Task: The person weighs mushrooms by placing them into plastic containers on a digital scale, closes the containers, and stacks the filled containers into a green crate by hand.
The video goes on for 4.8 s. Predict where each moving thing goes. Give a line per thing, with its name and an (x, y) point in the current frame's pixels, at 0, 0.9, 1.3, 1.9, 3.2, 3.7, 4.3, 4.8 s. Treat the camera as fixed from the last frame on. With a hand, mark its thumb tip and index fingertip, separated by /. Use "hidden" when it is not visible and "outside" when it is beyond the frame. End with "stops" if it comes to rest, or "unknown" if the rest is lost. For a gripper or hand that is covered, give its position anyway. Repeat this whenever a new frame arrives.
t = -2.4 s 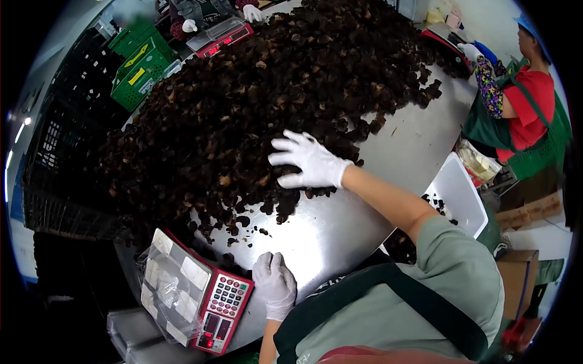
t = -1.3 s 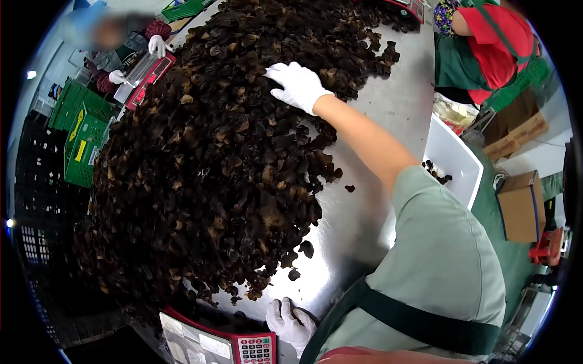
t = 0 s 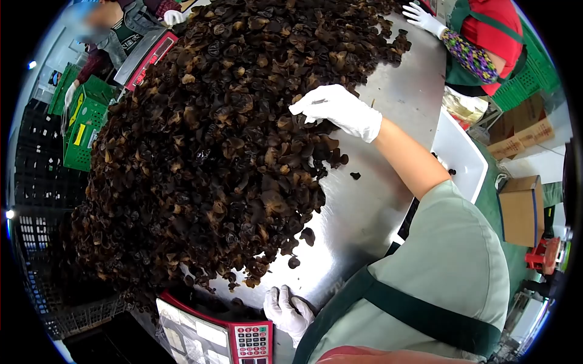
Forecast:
small dark mushroom piece: hidden hidden hidden hidden hidden (299, 201) (368, 188) hidden
left hand: (291, 301)/(283, 289) (288, 299)/(283, 288) (290, 299)/(284, 288) (303, 297)/(300, 286) stops
right hand: (302, 110)/(293, 109) (340, 147)/(327, 139) (347, 165)/(335, 151) (446, 154)/(446, 149) (388, 195)/(377, 164) (296, 207)/(290, 196) (378, 196)/(378, 188) (313, 225)/(277, 201)

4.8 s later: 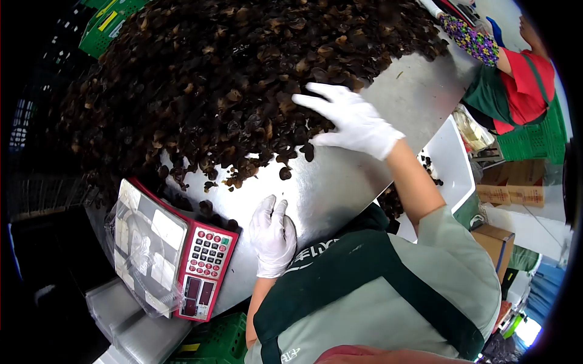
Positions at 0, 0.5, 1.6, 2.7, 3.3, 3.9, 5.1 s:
clear plastic clamshell container: (144, 255) (144, 255) (144, 255) (144, 255) (144, 255) (144, 255) (133, 233)
handful of wood ear mushrooms: hidden hidden hidden (259, 155) (302, 181) hidden hidden
left hand: (281, 216)/(283, 203) (283, 218)/(282, 202) (282, 218)/(284, 202) (258, 165)/(255, 151) (296, 210)/(302, 212) (262, 214)/(249, 191) (177, 280)/(168, 275)
right hand: (323, 136)/(301, 98) (275, 140)/(273, 134) (263, 144)/(259, 144) (310, 146)/(306, 123) (308, 181)/(311, 173) (272, 131)/(257, 99) (147, 273)/(123, 264)

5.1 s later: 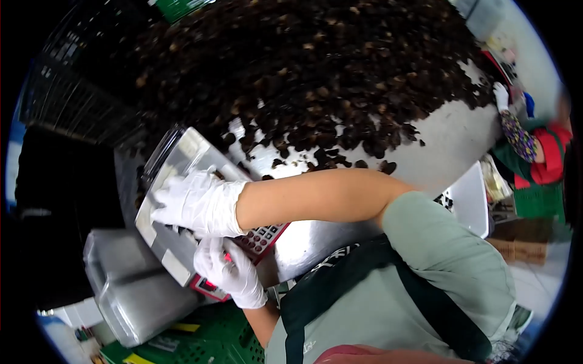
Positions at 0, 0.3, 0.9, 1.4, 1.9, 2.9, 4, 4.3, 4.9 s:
clear plastic clamshell container: (185, 182) (202, 194) (194, 200) stops
clump of dark wood ear mushrooms: hidden (281, 120) (288, 99) (164, 214) (178, 215) hidden hidden hidden hidden
left hand: (224, 241)/(218, 232) (220, 246)/(214, 232) (192, 289)/(181, 278) (187, 274)/(172, 264) (169, 268)/(150, 261) (208, 231)/(177, 220) (190, 261)/(159, 251) (186, 268)/(155, 262) (186, 274)/(153, 269)
right hand: (192, 225)/(166, 207) (283, 136)/(262, 101) (283, 101)/(279, 93) (178, 223)/(163, 217) (157, 171)/(159, 165) (288, 131)/(274, 112) (185, 215)/(172, 200) (284, 128)/(281, 123) (321, 114)/(318, 101)

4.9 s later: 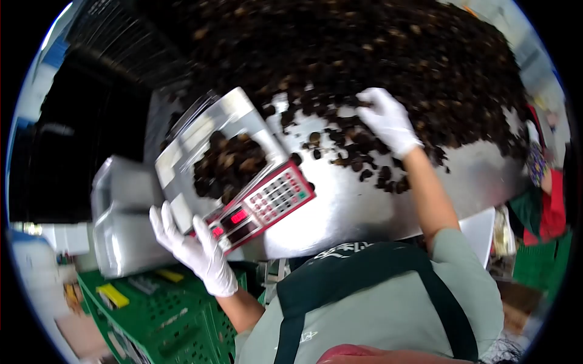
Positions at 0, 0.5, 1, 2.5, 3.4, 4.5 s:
clear plastic clamshell container: (225, 157) (225, 157) (221, 151) outside hidden hidden
clear plastic clamshell container: hidden hidden hidden hidden (143, 243) (217, 169)
left hand: (193, 219)/(163, 205) (151, 169)/(136, 160) (160, 158)/(147, 140) outside (107, 236)/(103, 241) (211, 230)/(205, 207)
right hand: (364, 112)/(365, 99) (482, 191)/(484, 180) (311, 170)/(301, 153) (266, 281)/(231, 257) (403, 181)/(408, 156) (363, 102)/(356, 100)

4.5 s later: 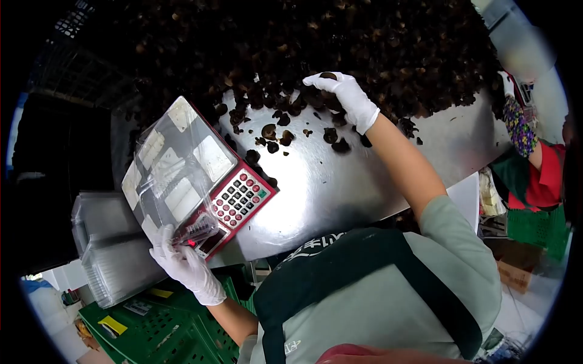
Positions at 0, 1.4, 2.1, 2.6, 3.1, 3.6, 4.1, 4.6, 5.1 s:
clear plastic clamshell container: (178, 182) (185, 171) (181, 180) (186, 166) (186, 166) (186, 166) (184, 175) (185, 177) (179, 170)
left hand: (181, 246)/(169, 226) (203, 226)/(188, 214) (185, 223)/(152, 212) (182, 220)/(163, 199) (141, 226)/(117, 219) (127, 163)/(114, 159) (135, 166)/(115, 160) (132, 164)/(114, 160) (130, 187)/(119, 172)
right hand: (312, 84)/(304, 83) (321, 85)/(314, 75) (165, 184)/(159, 175) (179, 214)/(169, 194) (247, 134)/(238, 125) (237, 178)/(230, 135) (284, 146)/(271, 123) (269, 113)/(270, 110) (184, 188)/(172, 158)

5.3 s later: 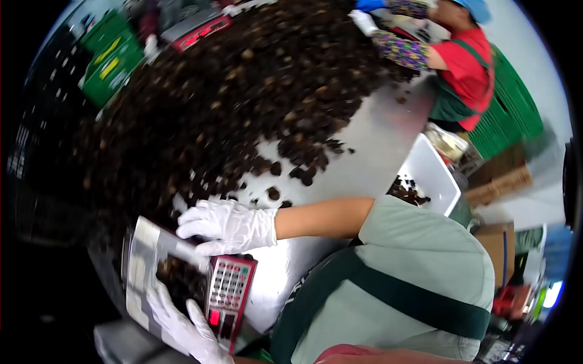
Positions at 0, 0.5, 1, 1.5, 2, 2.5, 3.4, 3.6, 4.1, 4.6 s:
clear plastic clamshell container: (173, 273) (172, 273) (167, 282) (161, 279) (174, 288) (180, 276) outside hidden hidden hidden
left hand: (182, 303)/(152, 289) (176, 302)/(150, 284) (112, 308)/(100, 304) (117, 300)/(99, 297) (192, 323)/(168, 312) (193, 292)/(162, 279) outside unknown
right hand: (205, 255)/(185, 236) (287, 189)/(275, 179) (269, 185)/(256, 175) (220, 249)/(207, 234) (193, 265)/(179, 253) (204, 265)/(187, 253) (248, 349)/(218, 329) (235, 310)/(215, 302) (273, 262)/(258, 265) (300, 232)/(290, 232)

